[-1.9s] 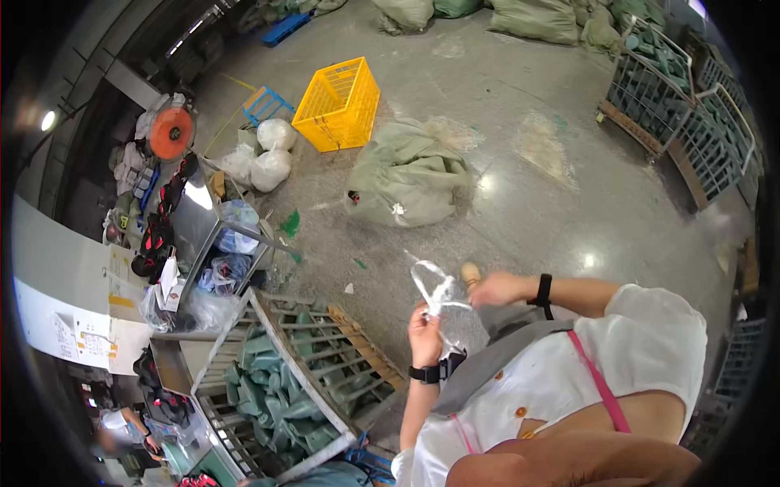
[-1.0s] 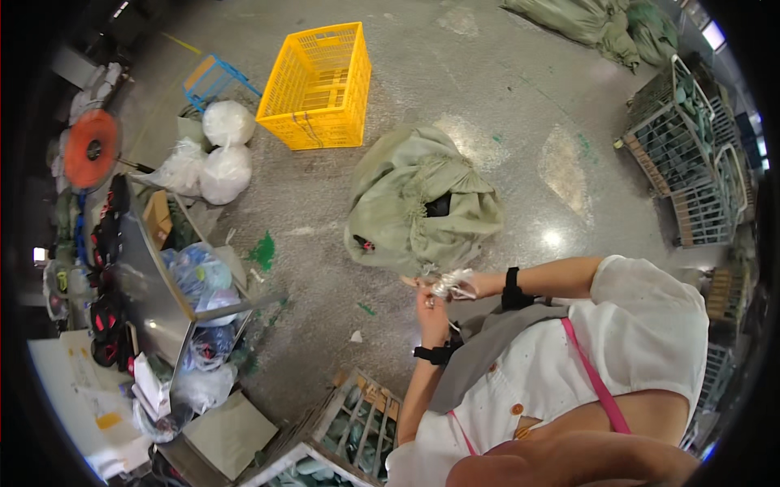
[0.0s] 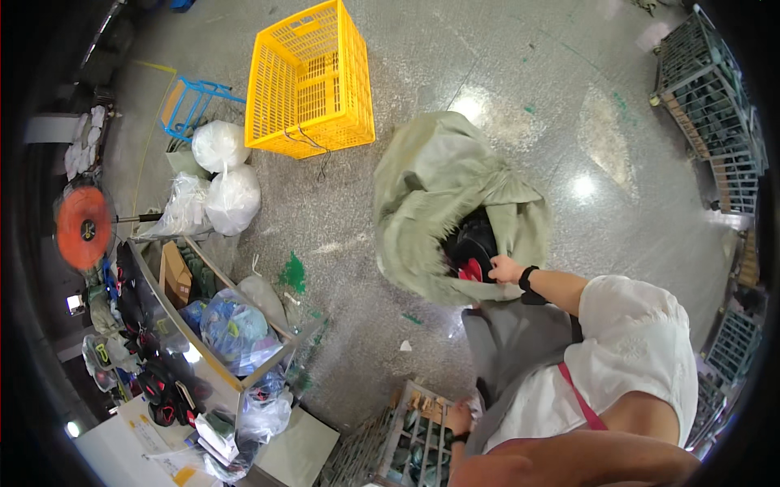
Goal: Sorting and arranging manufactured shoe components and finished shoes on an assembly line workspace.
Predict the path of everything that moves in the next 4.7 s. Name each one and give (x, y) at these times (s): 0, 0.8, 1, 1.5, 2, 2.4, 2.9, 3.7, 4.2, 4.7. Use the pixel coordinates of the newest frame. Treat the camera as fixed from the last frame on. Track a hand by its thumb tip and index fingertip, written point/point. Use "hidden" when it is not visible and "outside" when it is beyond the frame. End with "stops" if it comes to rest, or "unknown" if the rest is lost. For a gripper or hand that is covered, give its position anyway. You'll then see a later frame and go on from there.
bunch of white strings: (448, 399) (437, 349) (427, 350) (265, 375) (187, 357) (204, 367) (203, 374) (210, 389) (182, 409) hidden
green woven sack: (457, 209) (214, 364) stops
stack of black-and-red shoe uppers: (472, 247) (630, 271) (466, 345) (145, 313) (127, 331) (160, 361) (154, 353) (159, 360) (154, 368) (161, 374)
strung bundle of black-and-red shoe uppers: hidden (642, 293) (531, 356) (194, 387) (138, 342) (144, 338) (155, 328) (164, 324) (156, 357) (173, 357)
left hand: (469, 402)/(471, 398) (419, 337)/(416, 321) (407, 337)/(396, 323) (242, 369)/(237, 362) (170, 360)/(173, 348) (196, 375)/(194, 366) (193, 378)/(194, 386) (209, 380)/(204, 385) (175, 409)/(168, 411) (190, 357)/(190, 357)
right hand: (491, 274)/(496, 274) (654, 193)/(644, 194) (476, 282)/(463, 287) (93, 363)/(91, 362) (77, 359)/(76, 357) (113, 374)/(114, 375) (150, 308)/(130, 291) (152, 299)/(151, 285) (182, 361)/(185, 362) (152, 328)/(152, 321)

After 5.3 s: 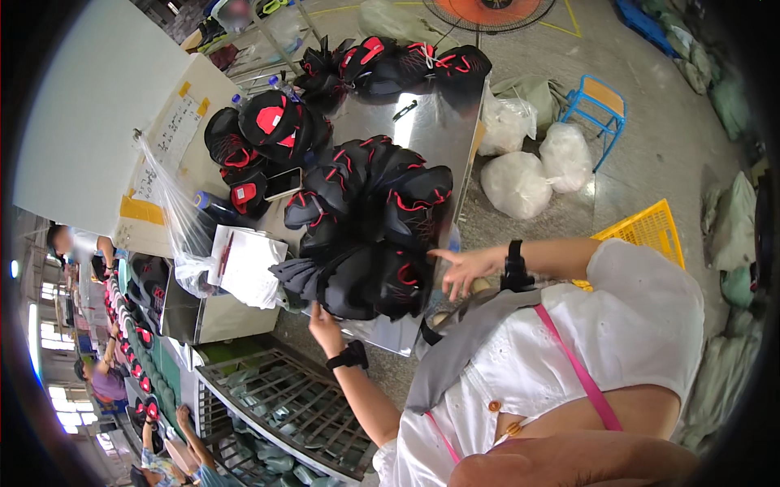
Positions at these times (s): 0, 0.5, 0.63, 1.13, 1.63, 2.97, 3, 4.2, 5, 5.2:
bunch of white strings: hidden hidden hidden (410, 359) hidden (378, 356) (372, 358) (346, 289) stops
stack of black-and-red shoe uppers: (372, 180) (365, 177) (357, 189) (346, 195) (341, 199) (359, 180) (358, 177) (372, 177) (395, 179) (388, 176)
strung bundle of black-and-red shoe uppers: (360, 280) (359, 276) (354, 279) (353, 287) (349, 287) (343, 275) (338, 273) (349, 273) (359, 277) (358, 277)
left hand: (326, 306)/(324, 297) (403, 326)/(394, 320) (422, 309)/(408, 307) (381, 343)/(366, 352) (417, 280)/(387, 307) (400, 299)/(380, 282) (391, 299)/(374, 285) (320, 259)/(322, 269) (334, 253)/(333, 260) (335, 253)/(334, 256)
right hand: (447, 270)/(438, 254) (417, 197)/(413, 198) (420, 224)/(421, 236) (447, 202)/(426, 198) (419, 196)/(406, 186) (430, 204)/(414, 219) (427, 204)/(412, 218) (336, 199)/(334, 202) (341, 239)/(339, 242) (338, 236)/(336, 236)

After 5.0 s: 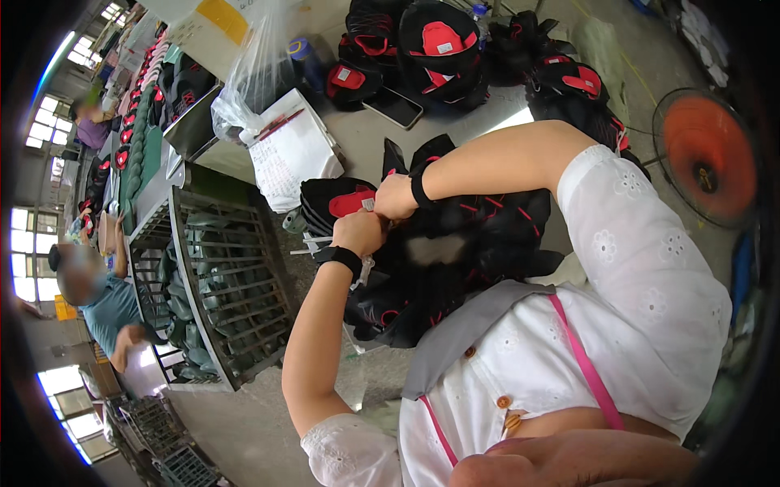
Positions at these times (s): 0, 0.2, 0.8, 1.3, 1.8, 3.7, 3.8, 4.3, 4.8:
bunch of white strings: (362, 267) (363, 267) (370, 264) (376, 261) (330, 239) (324, 243) (309, 268) (496, 322) (464, 281)
stack of black-and-red shoe uppers: (494, 219) (492, 214) (486, 205) (486, 205) (539, 196) (553, 187) (549, 188) (546, 194) (552, 187)
strung bundle of black-and-red shoe uppers: (384, 286) (385, 285) (392, 281) (394, 291) (394, 255) (422, 259) (422, 259) (422, 259) (387, 246)
left hand: (382, 230)/(374, 231) (382, 230)/(378, 228) (394, 225)/(380, 224) (390, 211)/(382, 217) (321, 199)/(320, 203) (301, 229)/(311, 215) (278, 249)/(291, 231) (492, 282)/(477, 250) (460, 296)/(461, 291)
right hand: (399, 221)/(393, 218) (399, 220)/(397, 216) (401, 182)/(415, 187) (433, 78)/(441, 85) (463, 157)/(462, 155) (515, 292)/(495, 264) (523, 291)/(506, 265) (523, 273)/(526, 245) (566, 253)/(554, 243)

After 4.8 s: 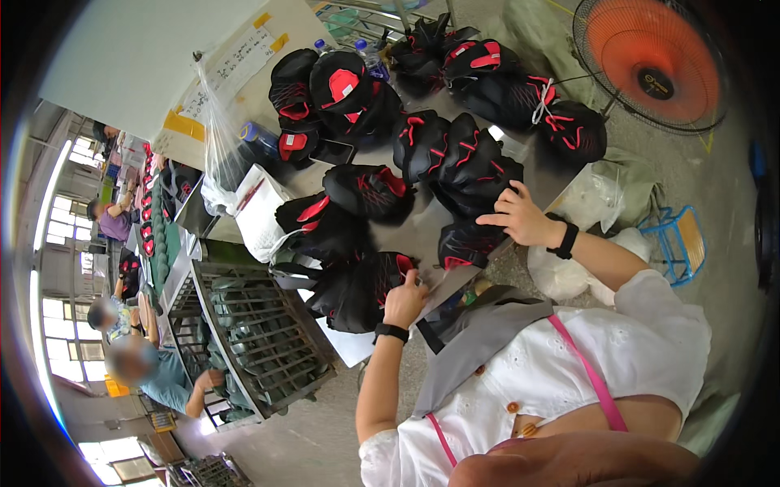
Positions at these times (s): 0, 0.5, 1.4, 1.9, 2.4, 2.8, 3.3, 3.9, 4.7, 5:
bunch of white strings: (423, 284) (380, 332) (385, 186) (395, 176) (403, 230) (343, 304) (284, 414) (243, 398) (179, 282) (165, 256)
stack of black-and-red shoe uppers: (466, 170) (468, 167) (464, 169) (471, 175) (475, 181) (369, 204) (256, 379) (209, 354) (163, 245) (149, 219)
strung bundle of black-and-red shoe uppers: (345, 268) (344, 261) (349, 248) stops
left hand: (422, 298)/(424, 293) (406, 308)/(425, 288) (380, 148)/(356, 138) (399, 133)/(406, 156) (398, 184)/(402, 184) (298, 281)/(298, 250) (249, 410)/(250, 388) (217, 393)/(221, 376) (162, 276)/(168, 266) (151, 253)/(155, 246)
right hand: (508, 228)/(481, 222) (521, 217)/(495, 215) (500, 231)/(518, 199) (499, 231)/(524, 200) (526, 239)/(541, 189) (488, 283)/(494, 173) (280, 399)/(239, 354) (239, 365)/(211, 331) (168, 254)/(157, 224) (153, 226)/(140, 204)

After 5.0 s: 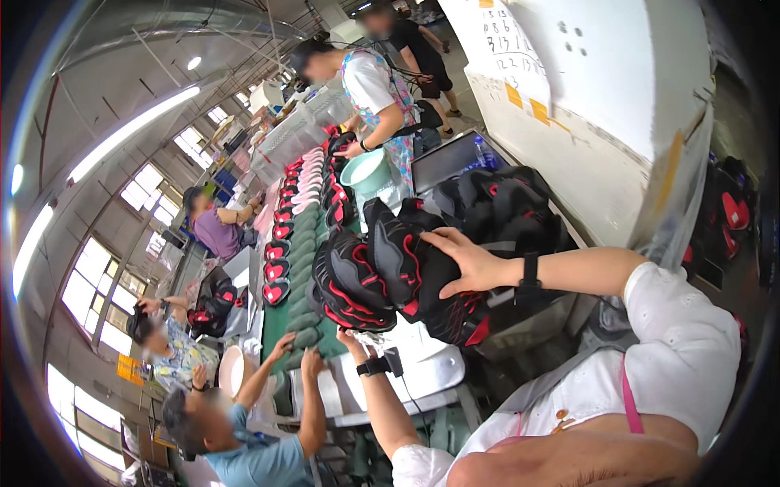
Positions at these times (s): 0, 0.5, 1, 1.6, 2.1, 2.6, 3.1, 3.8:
bunch of white strings: (369, 341) (420, 294) (412, 298) (466, 296) (712, 337) (689, 388) (695, 392) hidden
stack of black-and-red shoe uppers: (396, 270) (443, 255) (440, 262) (444, 254) stops
strung bundle of black-and-red shoe uppers: (726, 362) (726, 362) (726, 362) (726, 362) (726, 362) (726, 362) (722, 379) hidden
left hand: (338, 325)/(347, 313) (399, 270)/(413, 275) (403, 279)/(394, 260) (452, 264)/(451, 252) (712, 323)/(715, 322) (707, 379)/(706, 370) (710, 366)/(705, 370) unknown
right hand: (445, 297)/(425, 234) (465, 266)/(452, 233) (473, 266)/(465, 251) (527, 366)/(500, 348) (706, 416)/(708, 401) unknown

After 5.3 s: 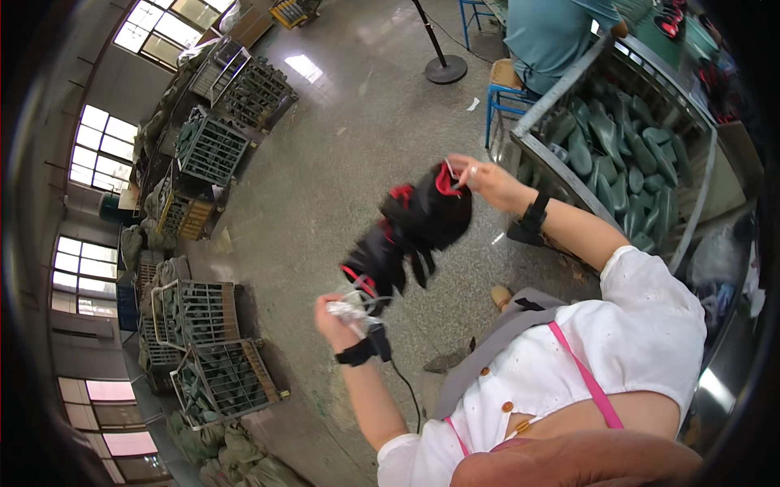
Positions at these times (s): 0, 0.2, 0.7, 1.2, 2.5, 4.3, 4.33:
bunch of white strings: (350, 310) (317, 307) hidden hidden (321, 28) outside outside
strung bundle of black-and-red shoe uppers: (408, 231) (337, 166) (343, 184) (318, 123) (341, 21) outside outside
left hand: (325, 297)/(334, 299) (294, 289)/(302, 287) (324, 249)/(332, 250) (315, 159)/(322, 160) (322, 27)/(322, 27) outside outside
right hand: (470, 171)/(464, 185) (474, 115)/(457, 120) (394, 115)/(384, 120) (364, 87)/(353, 90) (363, 8)/(360, 11) outside outside

